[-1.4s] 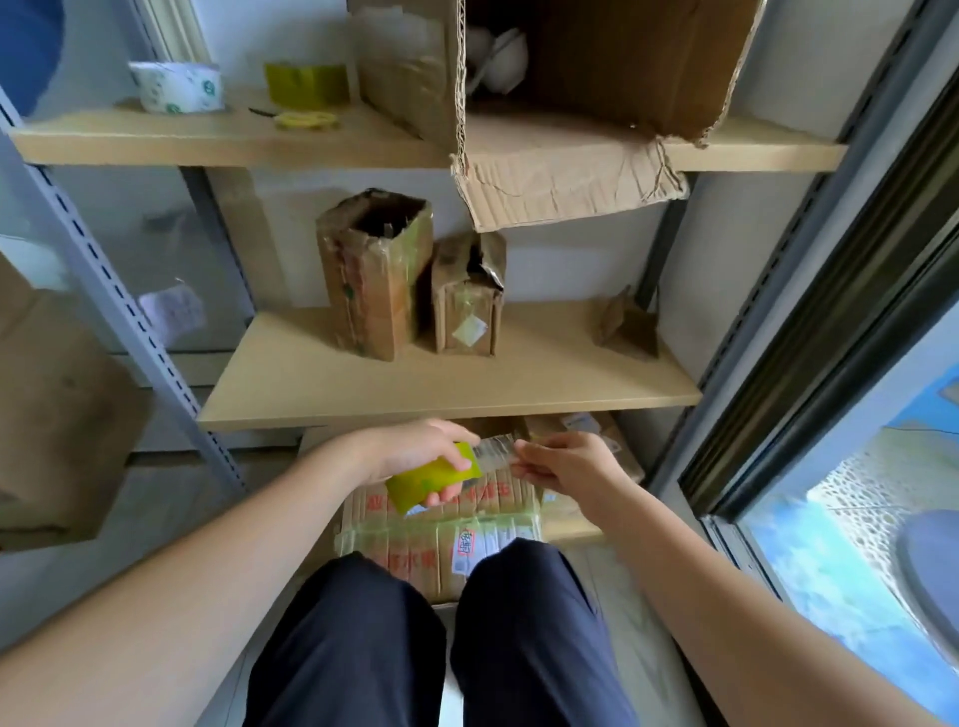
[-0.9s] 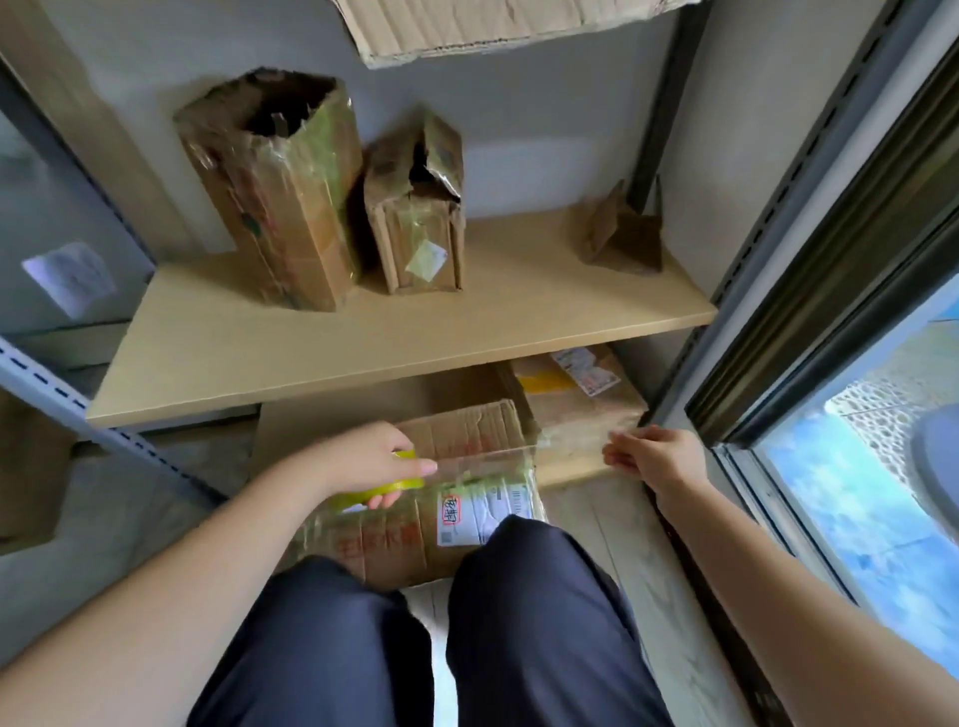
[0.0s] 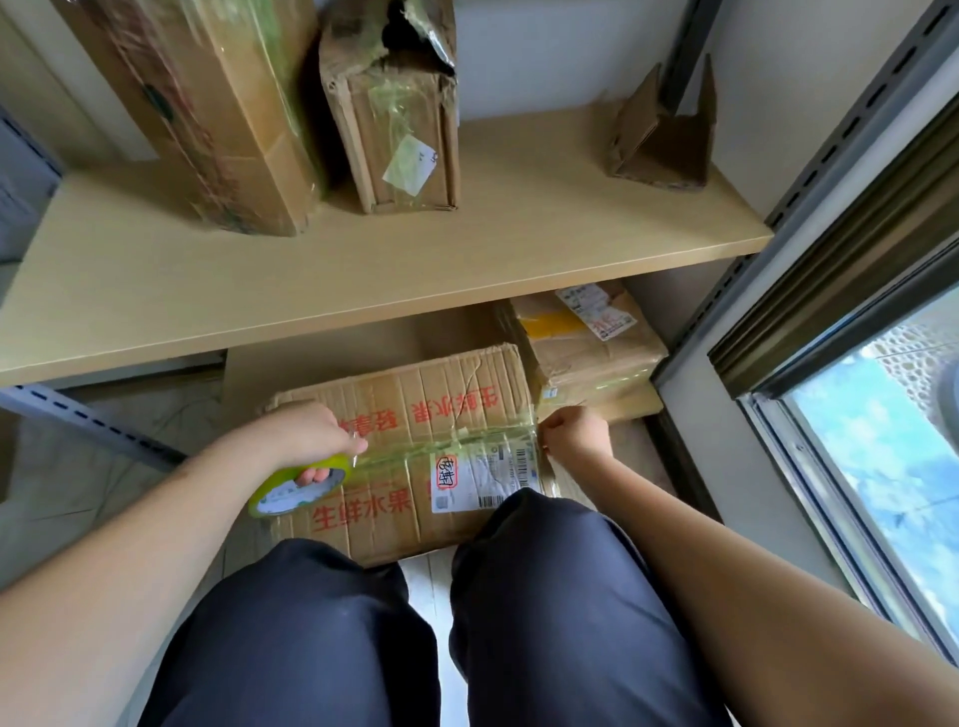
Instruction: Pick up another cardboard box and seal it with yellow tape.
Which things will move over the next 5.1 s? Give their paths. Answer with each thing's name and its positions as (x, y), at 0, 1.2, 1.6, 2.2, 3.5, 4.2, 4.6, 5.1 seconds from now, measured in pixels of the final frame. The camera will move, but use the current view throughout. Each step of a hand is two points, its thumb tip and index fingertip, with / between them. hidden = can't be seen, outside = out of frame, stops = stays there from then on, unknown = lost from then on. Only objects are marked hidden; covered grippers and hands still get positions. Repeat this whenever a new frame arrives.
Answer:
yellow tape roll: (300, 486) (205, 503) (193, 521) (217, 522) (210, 530) hidden hidden (203, 534)
left hand: (365, 441)/(335, 460) (252, 468)/(225, 498) (262, 475)/(193, 514) (256, 490)/(225, 516) (236, 510)/(241, 524) (150, 399)/(159, 384) outside unknown
right hand: (549, 434)/(536, 440) (498, 422)/(532, 447) (499, 421)/(535, 449) (498, 421)/(534, 447) (283, 489)/(252, 486) unknown

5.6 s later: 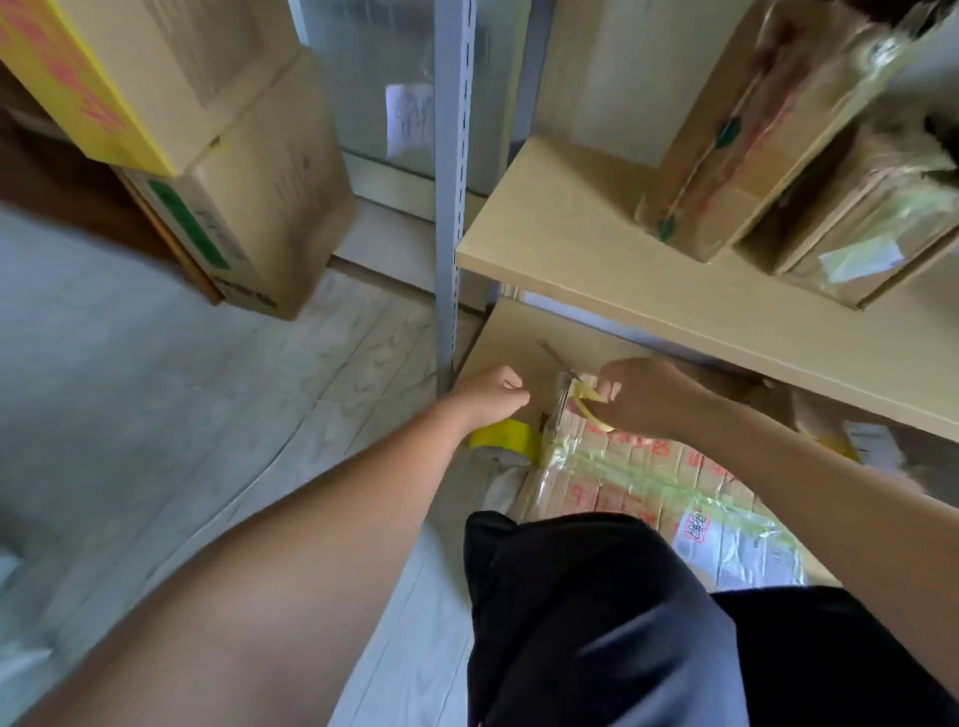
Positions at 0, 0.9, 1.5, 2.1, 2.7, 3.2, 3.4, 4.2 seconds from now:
yellow tape roll: (505, 442) (476, 432) (478, 426) (469, 424) (516, 342) (758, 73) (833, 17) outside
yellow-handled scissors: (581, 390) (542, 474) (528, 480) (540, 478) (652, 253) outside outside outside
left hand: (526, 398)/(521, 397) (514, 430)/(516, 429) (513, 432)/(509, 430) (500, 421)/(490, 423) (558, 298)/(554, 314) outside outside outside
right hand: (574, 396)/(600, 407) (537, 426)/(520, 518) (511, 451)/(508, 502) (518, 465)/(520, 498) (676, 288)/(672, 316) outside outside outside

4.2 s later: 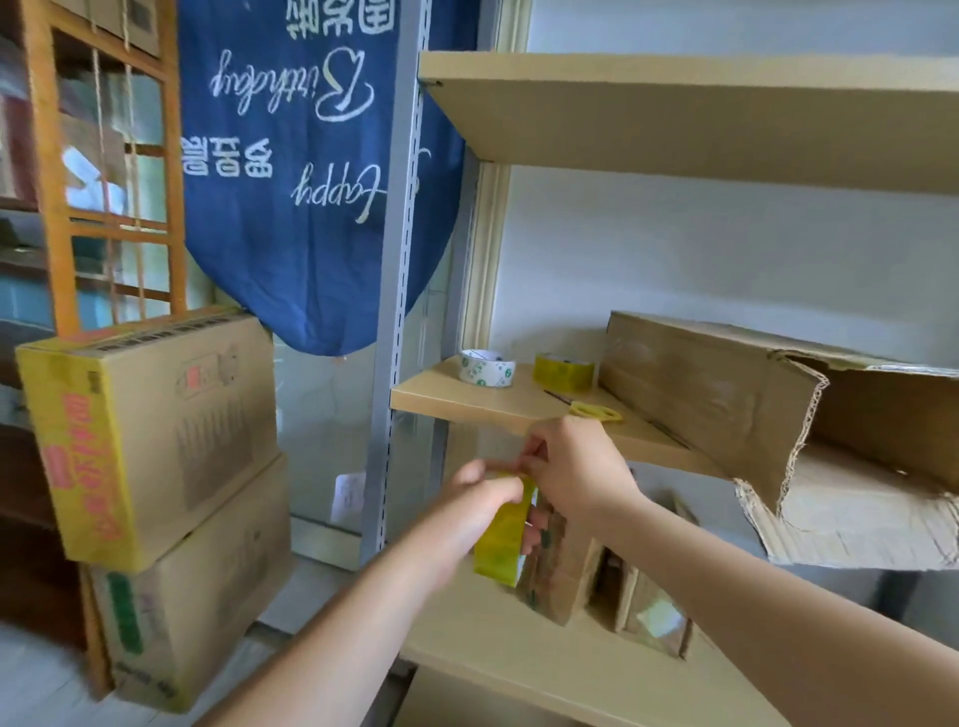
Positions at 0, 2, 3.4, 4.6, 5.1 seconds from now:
yellow tape roll: (505, 532) (492, 474) stops
left hand: (519, 497)/(520, 481) outside (596, 636)/(564, 645) (725, 670)/(689, 691) (703, 726)/outside
right hand: (525, 459)/(523, 465) outside (917, 721)/outside (818, 666)/(896, 610) outside

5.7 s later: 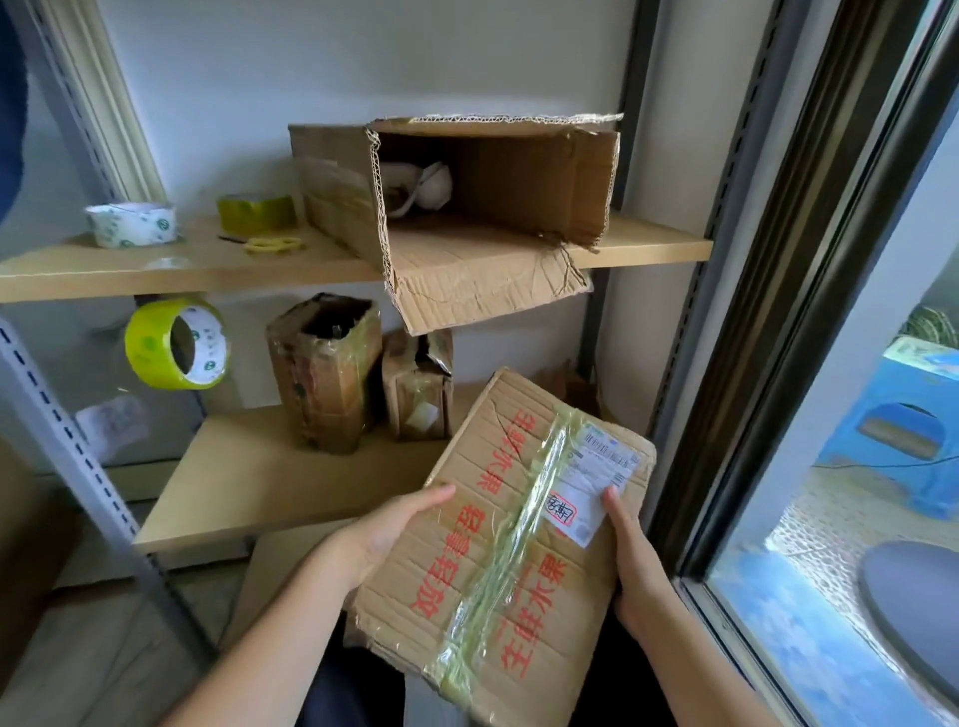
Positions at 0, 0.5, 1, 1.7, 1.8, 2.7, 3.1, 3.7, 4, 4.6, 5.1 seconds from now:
yellow tape roll: (177, 343) (177, 343) (177, 343) (177, 343) (177, 343) (177, 343) (178, 361) (138, 327) (106, 320) (326, 476) (396, 447)
cardboard box with red lettering: (506, 547) (459, 601) (437, 583) (445, 559) (440, 548) (451, 554) stops
left hand: (460, 485)/(471, 507) (384, 579)/(392, 570) (410, 546)/(330, 498) (445, 464)/(392, 419) (437, 463)/(394, 438) (98, 370)/(73, 388) (186, 288)/(187, 303) (170, 262)/(173, 282) (158, 241)/(144, 261) (387, 421)/(361, 448) (436, 416)/(420, 402)
right hand: (601, 486)/(578, 486) (530, 497)/(509, 498) (456, 538)/(529, 448) (434, 528)/(515, 434) (437, 499)/(503, 424) (347, 399)/(343, 387) (233, 319)/(207, 336) (140, 226)/(149, 264) (169, 245)/(163, 243) (422, 404)/(416, 409) (489, 398)/(488, 400)

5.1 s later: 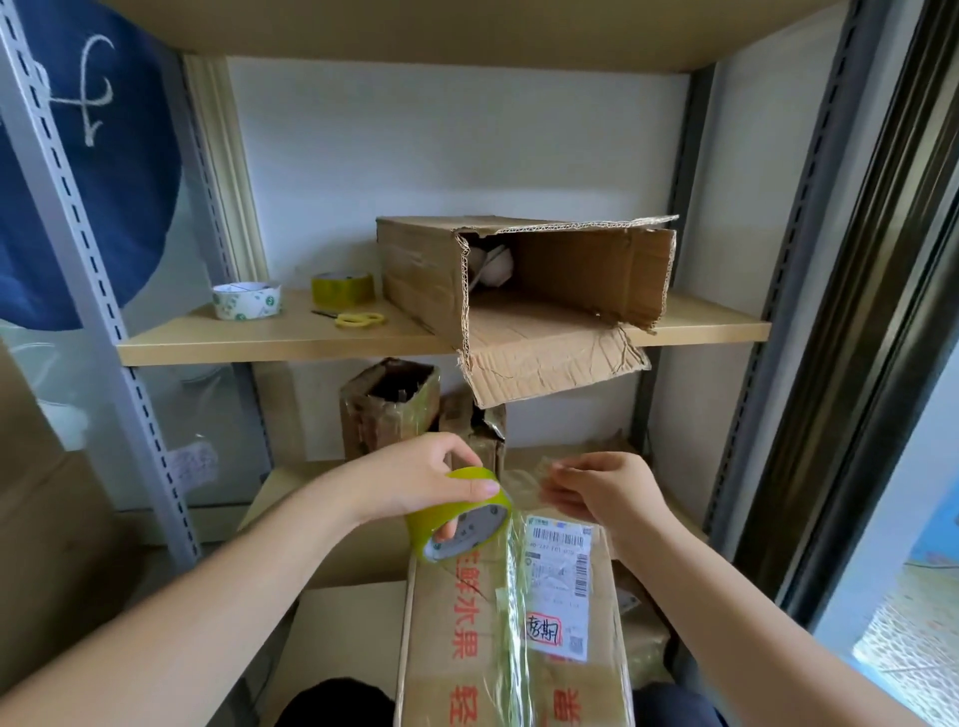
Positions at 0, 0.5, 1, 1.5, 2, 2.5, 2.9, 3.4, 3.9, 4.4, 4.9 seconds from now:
yellow tape roll: (462, 516) (468, 501) (475, 495) (405, 484) (384, 488) (365, 500) (364, 541) (377, 563) (354, 534) (354, 534) (371, 563)
cardboard box with red lettering: (514, 627) (514, 627) (514, 627) (514, 627) (514, 627) (514, 627) (514, 627) (517, 624) (514, 624) (515, 628) (498, 601)
left hand: (503, 488)/(485, 472) (504, 493)/(473, 488) (515, 497)/(465, 502) (446, 452)/(395, 467) (439, 465)/(387, 470) (423, 471)/(375, 468) (422, 500)/(395, 513) (424, 505)/(464, 502) (465, 504)/(438, 532) (462, 506)/(430, 542) (412, 507)/(388, 532)
right hand: (550, 471)/(549, 473) (566, 475)/(561, 475) (572, 469)/(563, 470) (603, 473)/(598, 473) (609, 496)/(595, 495) (627, 504)/(610, 506) (602, 520)/(619, 531) (557, 512)/(559, 529) (502, 513)/(493, 505) (536, 505)/(557, 541) (534, 504)/(548, 539)

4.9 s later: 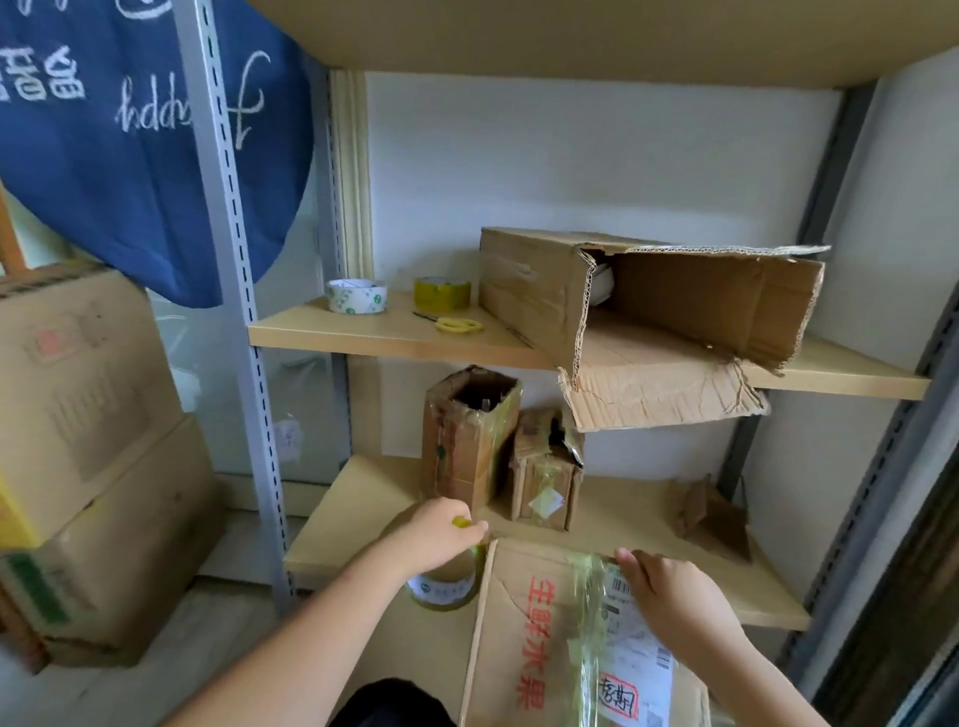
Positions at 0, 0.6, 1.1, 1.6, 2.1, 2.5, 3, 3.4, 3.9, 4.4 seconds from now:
yellow tape roll: (445, 570) (448, 568) (431, 566) (409, 562) (402, 562) (408, 575) (367, 576) (349, 551) (358, 568) (383, 574)
cardboard box with red lettering: (581, 642) (469, 615) stops
yellow-handled scissors: (451, 322) (446, 335) (441, 349) (476, 612) (473, 611) (474, 580) (465, 596) (421, 429) (442, 330) (442, 330)
left hand: (488, 520)/(462, 541) (485, 513)/(463, 532) (464, 520)/(454, 543) (463, 536)/(464, 535) (458, 530)/(448, 543) (450, 531)/(453, 544) (421, 559)/(409, 568) (393, 513)/(395, 530) (395, 524)/(405, 537) (420, 516)/(430, 539)
right hand: (618, 542)/(629, 582) (450, 319)/(437, 304) (453, 348)/(472, 360) (466, 588)/(458, 661) (450, 560)/(453, 652) (455, 537)/(456, 631) (440, 575)/(459, 633) (414, 434)/(435, 437) (435, 359)/(439, 373) (439, 556)/(460, 590)

